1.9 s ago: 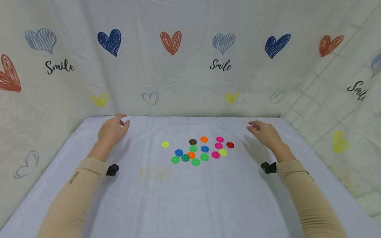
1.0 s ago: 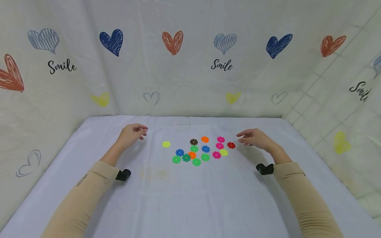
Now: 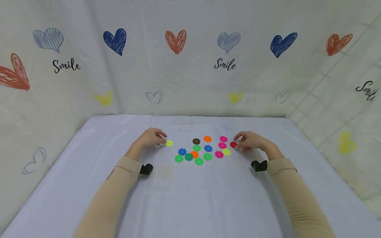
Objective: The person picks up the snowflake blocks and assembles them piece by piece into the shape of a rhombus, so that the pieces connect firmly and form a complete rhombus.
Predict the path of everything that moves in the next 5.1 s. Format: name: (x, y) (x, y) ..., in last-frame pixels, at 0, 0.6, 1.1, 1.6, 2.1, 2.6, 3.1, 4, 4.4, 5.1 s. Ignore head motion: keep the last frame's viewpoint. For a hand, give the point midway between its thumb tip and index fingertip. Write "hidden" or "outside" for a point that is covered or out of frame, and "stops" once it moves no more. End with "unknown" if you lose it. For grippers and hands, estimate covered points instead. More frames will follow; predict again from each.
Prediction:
yellow snowflake block: (169, 143) (170, 143) (170, 143) (169, 144) (168, 143) (168, 139) (171, 135) (180, 139) (184, 142) (185, 145)
red snowflake block: (233, 144) (233, 144) (233, 144) (233, 144) (233, 144) (232, 141) (224, 137) (203, 138) (197, 141) (192, 145)
left hand: (170, 140) (173, 143) (174, 144) (174, 144) (173, 143) (173, 137) (175, 133) (185, 136) (187, 140) (190, 143)
right hand: (240, 144) (240, 145) (240, 145) (240, 145) (239, 143) (238, 141) (232, 137) (211, 138) (207, 142) (202, 146)

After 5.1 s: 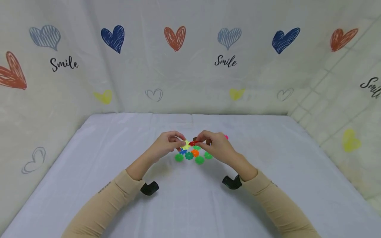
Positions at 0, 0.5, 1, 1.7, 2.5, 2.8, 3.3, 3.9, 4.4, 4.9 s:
yellow snowflake block: (185, 144) (185, 142) (187, 143) (187, 146) (182, 145) (178, 144) (176, 143) (176, 144) stops
red snowflake block: (192, 143) (191, 142) (192, 143) (191, 144) (189, 143) (184, 140) stops
right hand: (202, 144) (201, 145) (203, 146) (202, 145) (205, 144) (217, 145) (231, 149) (233, 150) (234, 150) (231, 146)

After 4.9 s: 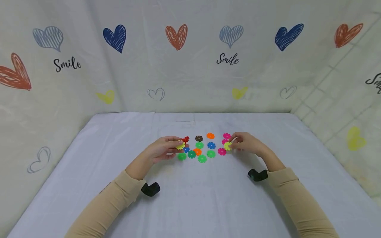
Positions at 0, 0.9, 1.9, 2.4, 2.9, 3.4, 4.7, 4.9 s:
yellow snowflake block: (180, 145) (185, 146) (186, 147) (183, 146) (183, 145) (183, 144) (185, 152) (184, 150)
red snowflake block: (186, 139) (190, 142) (192, 144) (190, 145) (191, 144) (191, 144) (193, 149) (191, 148)
yellow snowflake block: (227, 146) (204, 139) (199, 142) (198, 143) stops
left hand: (189, 142) (193, 144) (195, 145) (196, 147) (196, 147) (197, 146) (199, 147) (198, 144)
right hand: (234, 145) (212, 137) (205, 140) (203, 142) (203, 141) (203, 141) (213, 141) (220, 139)

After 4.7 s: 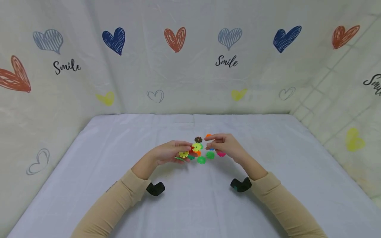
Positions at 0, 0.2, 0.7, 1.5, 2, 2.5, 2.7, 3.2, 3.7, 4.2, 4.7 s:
yellow snowflake block: (184, 153) (183, 152) (178, 151) (178, 152) (177, 149) (177, 148) (175, 147) (173, 146) (174, 146) stops
red snowflake block: (191, 151) (190, 150) (185, 149) (184, 149) (184, 147) (183, 146) (181, 145) (180, 144) (180, 145) (183, 146) (183, 147)
yellow snowflake block: (196, 147) (195, 146) (191, 146) (191, 150) (191, 148) (190, 147) (189, 145) (187, 144) (188, 145) (190, 146) (191, 147)
pink snowflake block: (226, 137) (226, 137) (226, 137) (226, 137) (225, 137) (226, 136) (226, 133) (216, 135) (206, 140) (201, 143) (200, 144)
right hand: (212, 143) (219, 140) (234, 133) (232, 137) (232, 137) (233, 137) (233, 133) (224, 136) (214, 142) (209, 146) (207, 147)

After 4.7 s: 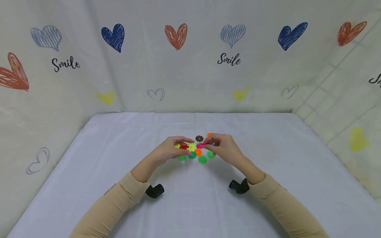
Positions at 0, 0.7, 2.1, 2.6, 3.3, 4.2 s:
pink snowflake block: (201, 145) (200, 145) (202, 146) (200, 146) (195, 145) (193, 144)
right hand: (209, 148) (208, 148) (210, 150) (212, 146) (225, 146) (229, 152)

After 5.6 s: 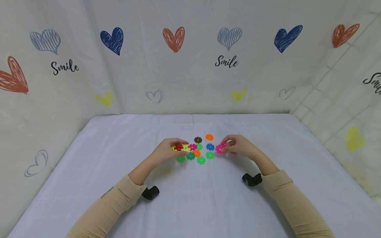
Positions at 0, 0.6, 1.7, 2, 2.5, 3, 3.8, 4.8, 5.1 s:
pink snowflake block: (220, 149) (212, 148) (203, 150) (203, 149) (202, 149) (201, 152) (201, 151) (201, 149) (198, 147)
left hand: (193, 149) (194, 149) (196, 152) (196, 152) (199, 153) (199, 153) (200, 152) (201, 148) (198, 148)
right hand: (226, 148) (220, 147) (211, 149) (209, 148) (209, 148) (206, 150) (207, 149) (207, 146) (214, 142)

